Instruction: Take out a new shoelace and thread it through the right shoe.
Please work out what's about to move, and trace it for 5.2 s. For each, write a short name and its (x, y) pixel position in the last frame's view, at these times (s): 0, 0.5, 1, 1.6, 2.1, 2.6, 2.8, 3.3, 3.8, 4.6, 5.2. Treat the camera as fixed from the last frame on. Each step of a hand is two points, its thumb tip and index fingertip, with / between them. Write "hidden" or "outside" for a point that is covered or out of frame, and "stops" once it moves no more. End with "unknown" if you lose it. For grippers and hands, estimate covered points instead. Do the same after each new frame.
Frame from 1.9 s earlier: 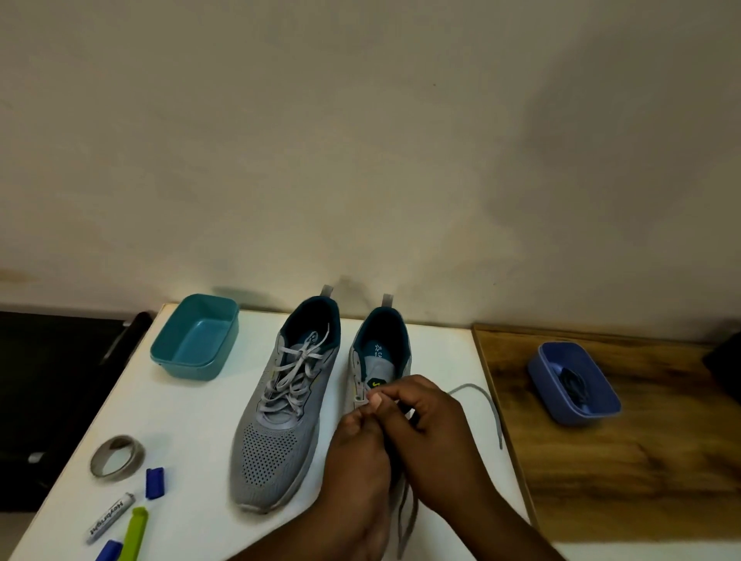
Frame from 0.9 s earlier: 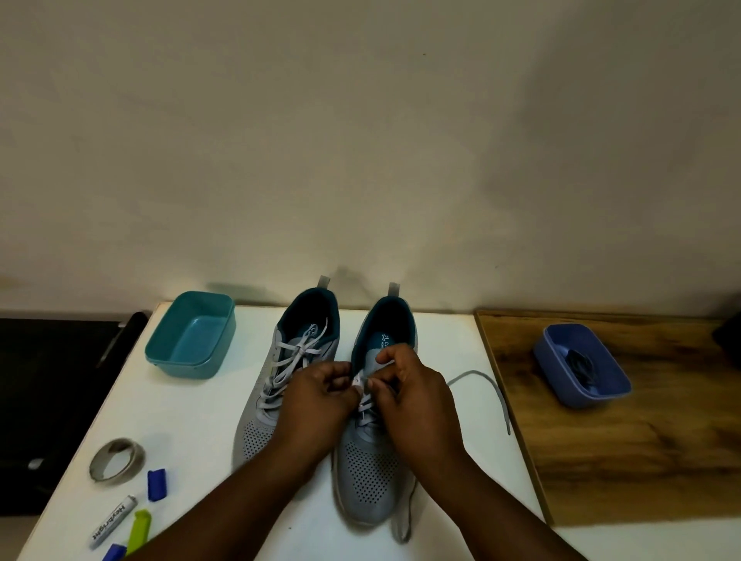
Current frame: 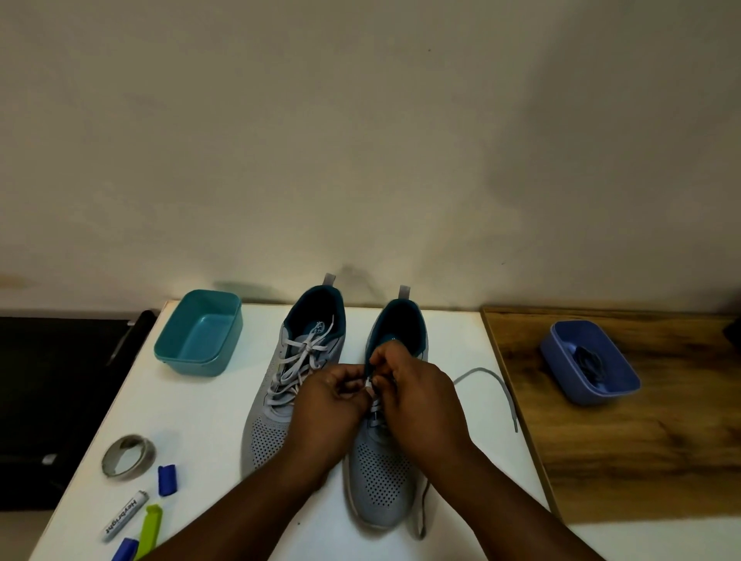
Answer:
gray mesh sneaker: (383, 419) (389, 422) (389, 421) (390, 421) (390, 419) (383, 418) (384, 418) (385, 417) (405, 408) stops
gray shoelace: (374, 400) (377, 399) (370, 394) (374, 392) (374, 398) (371, 383) (375, 396) (388, 401) (403, 392) stops
left hand: (366, 392)/(371, 370) (369, 390)/(376, 370) (359, 372)/(362, 381) (376, 381)/(374, 356) (319, 361)/(326, 333) (293, 343)/(302, 338) (351, 384)/(361, 358) (372, 367)/(373, 367) (371, 368)/(371, 373) (368, 360)/(392, 352) (327, 369)/(337, 360)
right hand: (374, 376)/(374, 360) (374, 381)/(374, 350) (363, 395)/(359, 336) (360, 408)/(360, 353) (349, 423)/(367, 350) (355, 412)/(372, 347) (359, 412)/(371, 354) (427, 381)/(426, 351) (448, 365)/(455, 386) (331, 443)/(323, 426) (433, 350)/(422, 354)

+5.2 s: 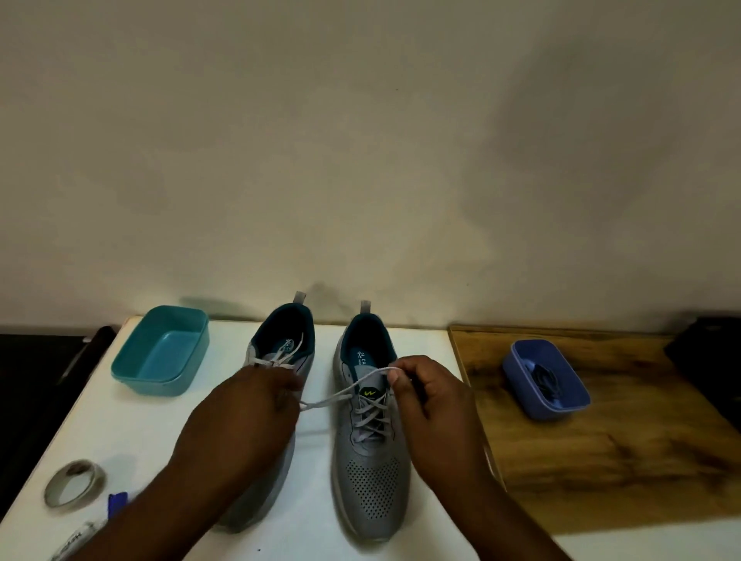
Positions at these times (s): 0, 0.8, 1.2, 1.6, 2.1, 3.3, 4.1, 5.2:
gray mesh sneaker: (369, 430) (370, 428) (371, 431) (365, 445) (366, 447) (362, 446) (370, 447) (347, 456)
gray shoelace: (367, 405) (368, 413) (374, 414) (373, 428) (371, 436) stops
left hand: (293, 388)/(304, 379) (338, 360)/(350, 357) (371, 373)/(374, 364) (370, 384)/(363, 386) (372, 379)/(365, 385) (374, 387)/(371, 382) (340, 400)/(355, 399) (332, 404)/(346, 408)
right hand: (398, 369)/(388, 372) (386, 380)/(397, 381) (399, 387)/(393, 391) (392, 399)/(384, 392) (385, 400)/(377, 395) (385, 388)/(380, 397) (391, 386)/(383, 384) (419, 372)/(431, 371)

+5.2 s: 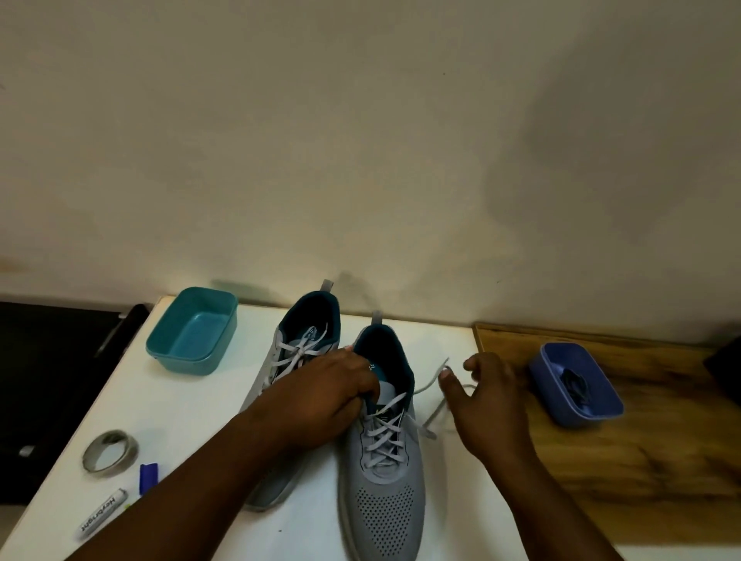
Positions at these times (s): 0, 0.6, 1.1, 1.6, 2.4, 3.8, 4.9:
gray shoelace: (390, 425) (408, 414) (427, 415) (384, 430) (375, 429) stops
left hand: (359, 393)/(372, 398) (381, 362)/(404, 339) (437, 450)/(455, 437) (368, 364)/(367, 353) (364, 406)/(373, 395) (375, 399)/(387, 385) (354, 383)/(362, 383)
right hand: (447, 367)/(459, 368) (519, 329)/(510, 328) (501, 322)/(503, 300) (384, 383)/(374, 382) (376, 383)/(370, 383) (378, 382)/(378, 394) (381, 381)/(375, 385)

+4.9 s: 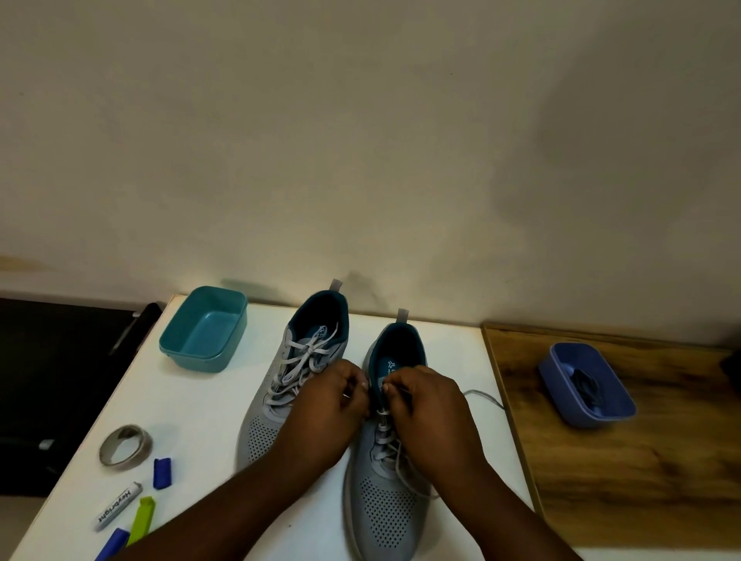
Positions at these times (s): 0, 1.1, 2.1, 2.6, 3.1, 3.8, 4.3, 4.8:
gray mesh sneaker: (388, 451) (382, 444) (380, 435) (375, 436) (394, 428) (399, 435) stops
gray shoelace: (386, 430) (380, 417) (388, 405) (381, 412) (391, 397) (403, 411) (407, 415) (410, 400)
left hand: (361, 382)/(369, 382) (331, 338)/(334, 342) (290, 337)/(285, 353) (363, 387)/(355, 374) (351, 361)/(347, 375) (376, 394)/(383, 406) (400, 359)/(400, 354) (410, 386)/(404, 400)
right hand: (389, 380)/(383, 385) (397, 381)/(389, 374) (421, 398)/(408, 385) (415, 397)/(405, 382) (444, 369)/(439, 378) (411, 374)/(391, 353) (430, 394)/(402, 396) (497, 324)/(472, 323)

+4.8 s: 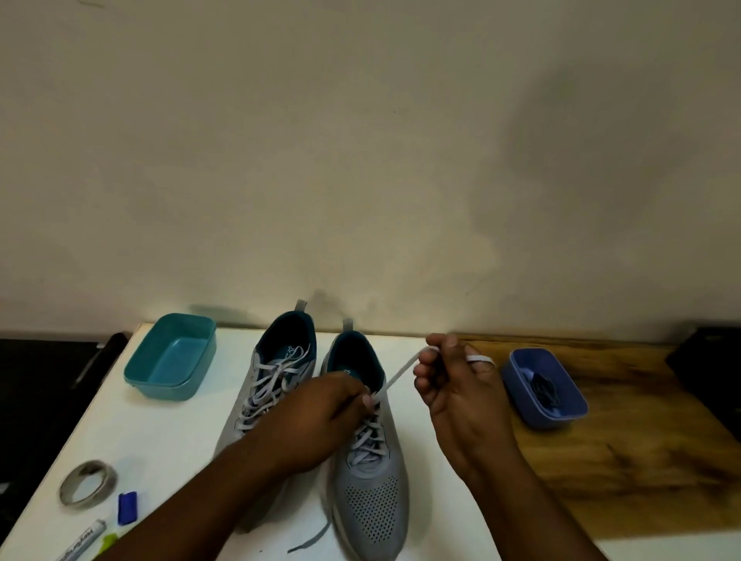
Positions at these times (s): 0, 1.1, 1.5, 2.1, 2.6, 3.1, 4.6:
left hand: (372, 400)/(368, 413) (359, 386)/(358, 387) (356, 390)/(352, 394) (358, 401)/(357, 404) (340, 392)/(333, 392) (330, 383)/(356, 379) (354, 389)/(359, 375)
right hand: (447, 336)/(426, 336) (402, 374)/(410, 403) (434, 373)/(447, 365) (376, 408)/(378, 409) (415, 397)/(418, 405) (406, 374)/(397, 370) (384, 378)/(377, 369)

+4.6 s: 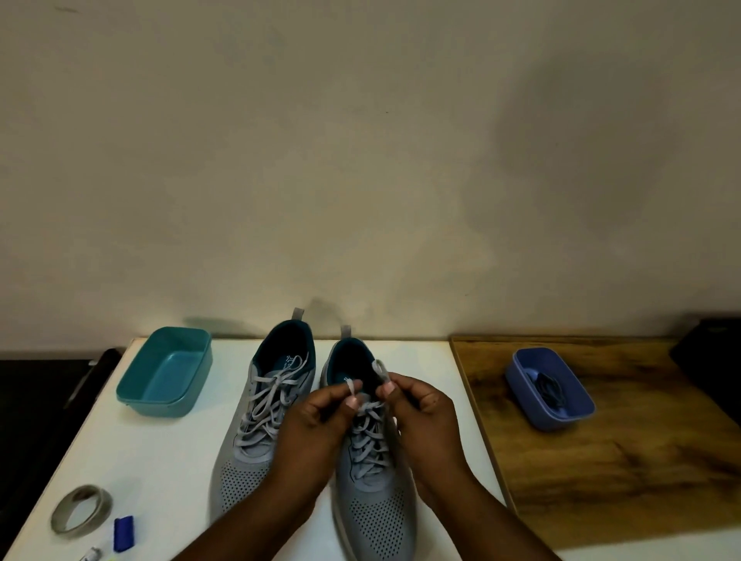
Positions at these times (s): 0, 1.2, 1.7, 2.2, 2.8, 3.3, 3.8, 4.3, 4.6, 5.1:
gray mesh sneaker: (258, 428) (258, 428) (258, 428) (258, 428) (258, 428) (258, 428) (258, 428) (258, 428) (246, 458) (262, 475)
left hand: (356, 400)/(360, 385) (363, 400)/(370, 398) (364, 385)/(374, 403) (358, 377)/(341, 408) (364, 372)/(344, 379) (358, 370)/(340, 377) (330, 397)/(347, 354) (330, 403)/(314, 333) (300, 467)/(229, 422) (315, 487)/(254, 440)
right hand: (386, 386)/(378, 377) (365, 412)/(364, 397) (374, 404)/(385, 397) (390, 422)/(393, 424) (372, 455)/(389, 467) (392, 495)/(417, 506) (396, 405)/(380, 377) (392, 406)/(380, 364) (353, 464)/(401, 408) (342, 483)/(402, 418)

